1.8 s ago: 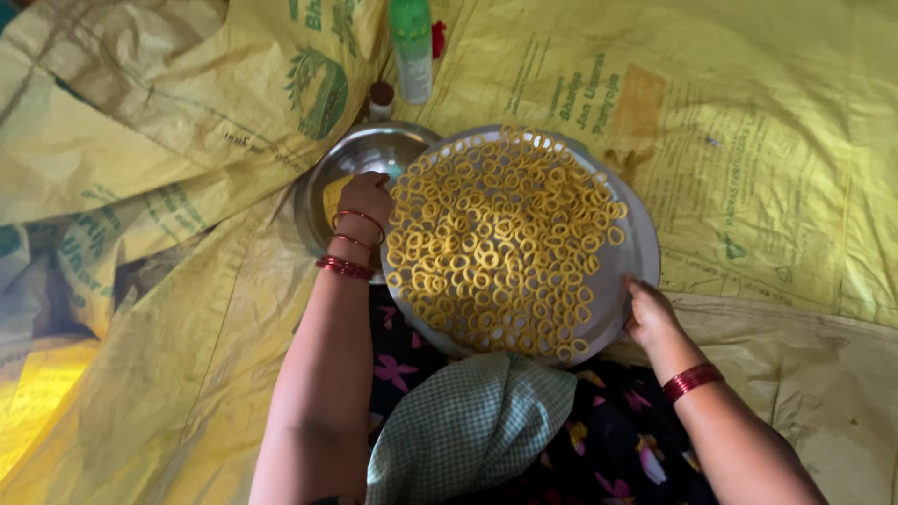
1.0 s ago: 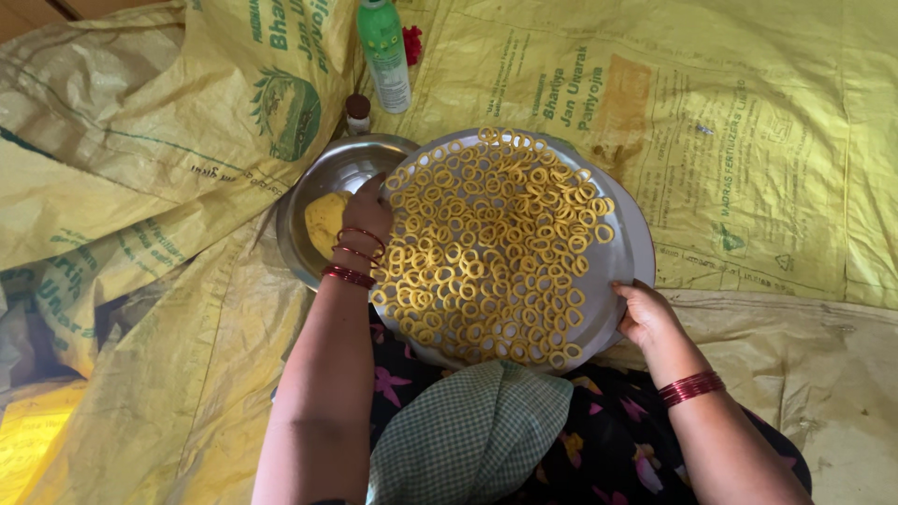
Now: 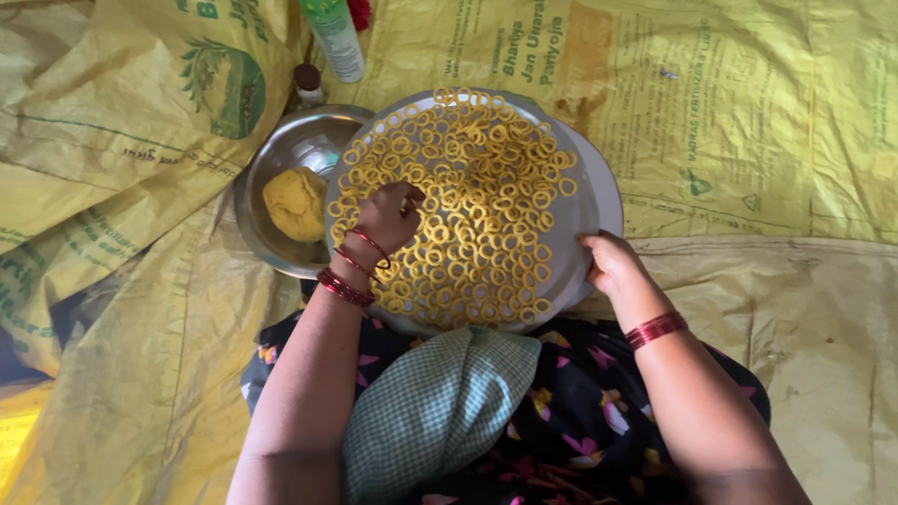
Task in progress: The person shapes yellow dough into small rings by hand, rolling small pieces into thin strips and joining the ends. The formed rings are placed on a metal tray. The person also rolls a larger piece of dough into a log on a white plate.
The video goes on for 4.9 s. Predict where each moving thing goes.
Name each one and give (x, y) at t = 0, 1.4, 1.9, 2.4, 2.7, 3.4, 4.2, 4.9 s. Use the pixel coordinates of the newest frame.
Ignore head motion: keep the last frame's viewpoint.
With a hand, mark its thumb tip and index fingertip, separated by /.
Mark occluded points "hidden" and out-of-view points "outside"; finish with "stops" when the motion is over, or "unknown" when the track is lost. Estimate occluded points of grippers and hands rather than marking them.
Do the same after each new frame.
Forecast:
pile of yellow dough rings: (453, 210) (451, 211) (445, 210) (442, 211) (435, 211) (441, 217) (439, 217) (436, 226)
left hand: (412, 204)/(421, 194) (544, 376)/(501, 364) (549, 374)/(509, 369) (545, 370)/(511, 381) (544, 369)/(508, 380) (544, 371)/(511, 373) (546, 368)/(513, 361) (547, 372)/(516, 375)
right hand: (580, 236)/(571, 231) (580, 233)/(576, 232) (575, 238)/(572, 242) (574, 238)/(570, 245) (586, 212)/(599, 200) (540, 178)/(540, 148) (510, 170)/(504, 149) (483, 103)/(480, 90)

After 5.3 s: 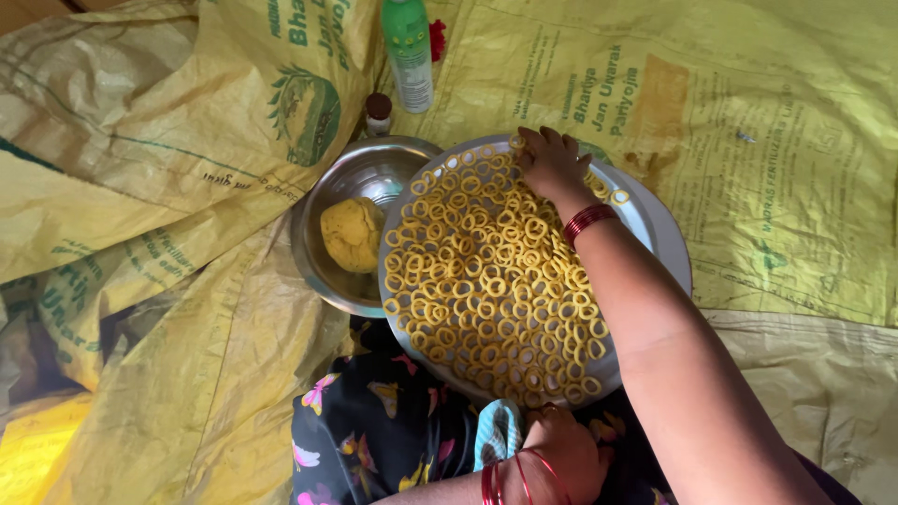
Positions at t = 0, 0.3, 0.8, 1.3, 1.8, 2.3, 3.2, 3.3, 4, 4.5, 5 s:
left hand: (612, 458)/(572, 449) (618, 460)/(579, 457) (607, 429)/(575, 416) (602, 436)/(578, 427) (583, 446)/(575, 430) (604, 434)/(577, 426) (603, 430)/(578, 424) (605, 430)/(580, 424) (607, 429)/(578, 415) (463, 267)/(471, 254) (402, 234)/(409, 221)
right hand: (524, 155)/(525, 130) (505, 173)/(505, 162) (539, 172)/(525, 165) (570, 179)/(585, 169) (495, 178)/(497, 178) (515, 169)/(507, 168) (564, 246)/(570, 217) (553, 233)/(556, 209) (533, 167)/(527, 162) (596, 273)/(612, 247) (545, 221)/(541, 223)

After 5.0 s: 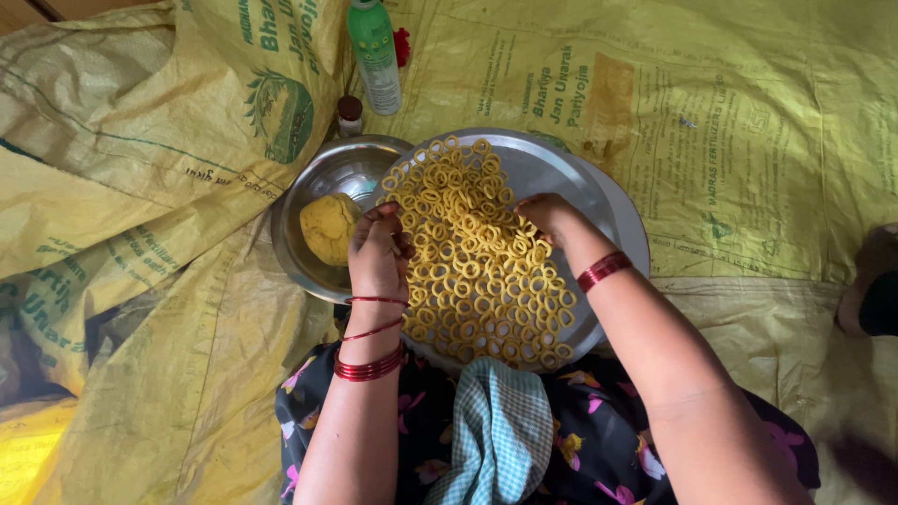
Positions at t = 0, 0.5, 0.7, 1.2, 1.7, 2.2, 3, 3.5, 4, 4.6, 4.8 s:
small strip of dough: hidden (358, 241) (329, 245) (340, 249) (337, 251) (326, 250) (330, 251) (357, 258) (319, 249) (323, 250) (315, 250)
left hand: (386, 218)/(392, 206) (344, 215)/(343, 202) (311, 219)/(308, 208) (322, 222)/(323, 211) (317, 224)/(319, 213) (290, 226)/(301, 216) (308, 229)/(308, 217) (337, 232)/(341, 224) (286, 230)/(295, 218) (294, 229)/(300, 217) (279, 229)/(291, 221)
right hand: (516, 209)/(513, 211) (492, 168)/(486, 173) (495, 188)/(482, 162) (482, 233)/(460, 221) (489, 196)/(476, 184) (388, 262)/(373, 249) (434, 221)/(423, 214) (445, 155)/(430, 139) (457, 173)/(435, 165) (398, 195)/(376, 186) (413, 194)/(395, 188)

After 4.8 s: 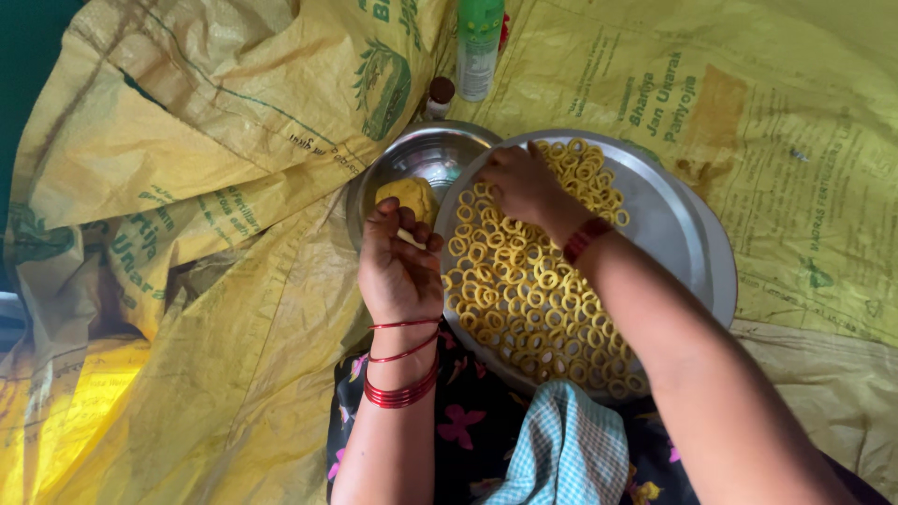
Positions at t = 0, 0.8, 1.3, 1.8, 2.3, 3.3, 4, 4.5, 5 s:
left hand: (379, 212)/(391, 205) (383, 214)/(389, 204) (387, 212)/(395, 203) (386, 211)/(399, 205) (395, 214)/(402, 205) (399, 211)/(407, 203) (403, 211)/(410, 202) (406, 212)/(409, 200) (414, 211)/(414, 200)
right hand: (496, 191)/(478, 182) (470, 279)/(477, 267) (450, 260)/(449, 242) (517, 216)/(510, 206) (613, 231)/(631, 211) (569, 207)/(569, 197) (570, 204)/(564, 167) (562, 196)/(551, 182) (618, 263)/(613, 249)

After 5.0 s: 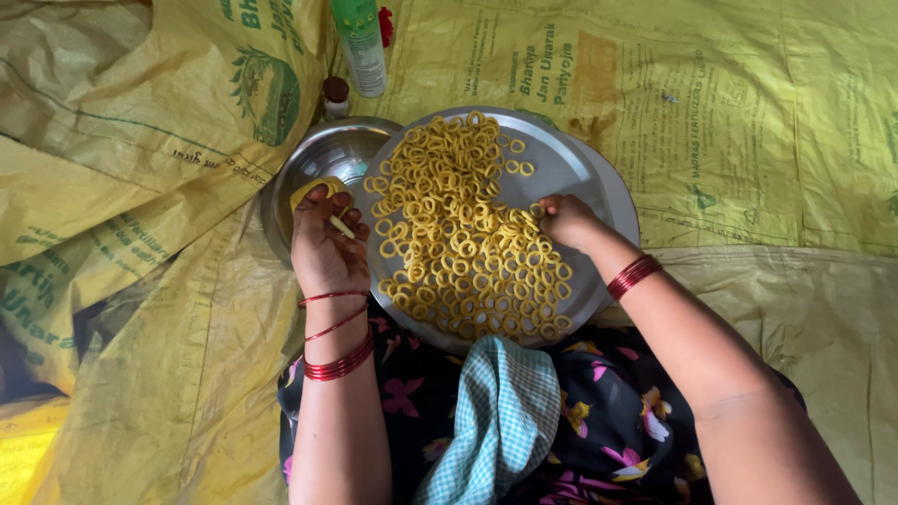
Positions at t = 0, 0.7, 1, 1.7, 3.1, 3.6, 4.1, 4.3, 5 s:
small strip of dough: (341, 227) (337, 230) (333, 229) (330, 228) (319, 231) (326, 229) stops
left hand: (323, 201)/(322, 191) (318, 207)/(314, 193) (314, 208)/(311, 193) (306, 211)/(305, 191) (301, 209)/(285, 194) (306, 212)/(293, 192) stops
right hand: (542, 223)/(535, 211) (502, 228)/(510, 213) (480, 248)/(490, 214) (456, 231)/(457, 207) (546, 158)/(542, 147) (527, 171)/(508, 150) (516, 221)/(521, 196) (518, 230)/(518, 202) (484, 219)/(478, 210)

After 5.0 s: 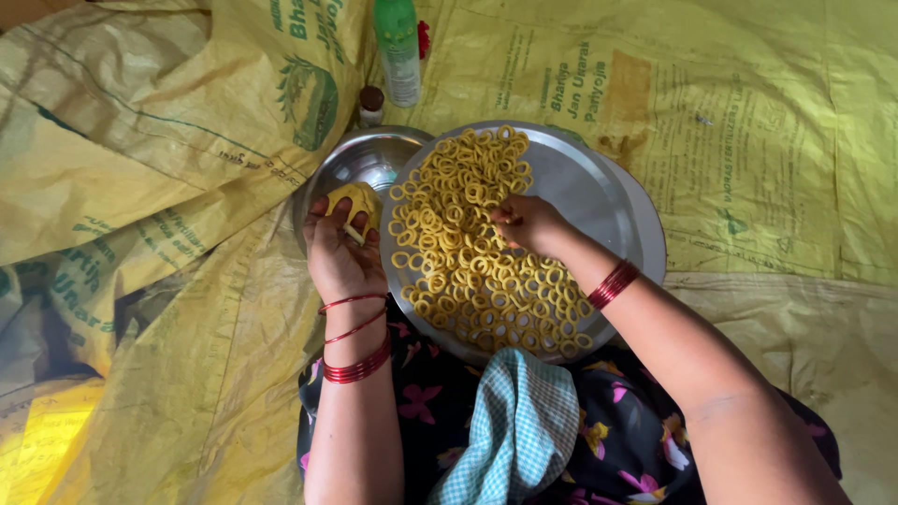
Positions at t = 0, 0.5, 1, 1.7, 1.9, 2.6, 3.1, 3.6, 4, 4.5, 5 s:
small strip of dough: (354, 233) (392, 232) hidden hidden hidden hidden hidden hidden hidden hidden hidden
yellow dough ring: hidden hidden hidden hidden hidden (599, 307) (551, 163) (542, 137) stops
yellow dough ring: hidden hidden hidden hidden hidden (578, 333) (578, 333) (578, 333) (578, 332) (570, 186) (536, 155)
left hand: (334, 215)/(323, 197) (382, 210)/(387, 194) (533, 389)/(530, 385) (549, 385)/(531, 381) (551, 377)/(531, 361) (462, 237)/(462, 221) (413, 236)/(396, 202) (411, 219)/(396, 195) (403, 225)/(387, 201) stops
right hand: (504, 230)/(499, 222) (578, 257)/(578, 239) (569, 250)/(560, 225) (579, 336)/(585, 310) (590, 333)/(591, 305) (609, 318)/(605, 309) (556, 163)/(556, 163) (564, 216)/(562, 217) (578, 336)/(584, 323) (573, 186)/(581, 183) (560, 150)/(559, 142)

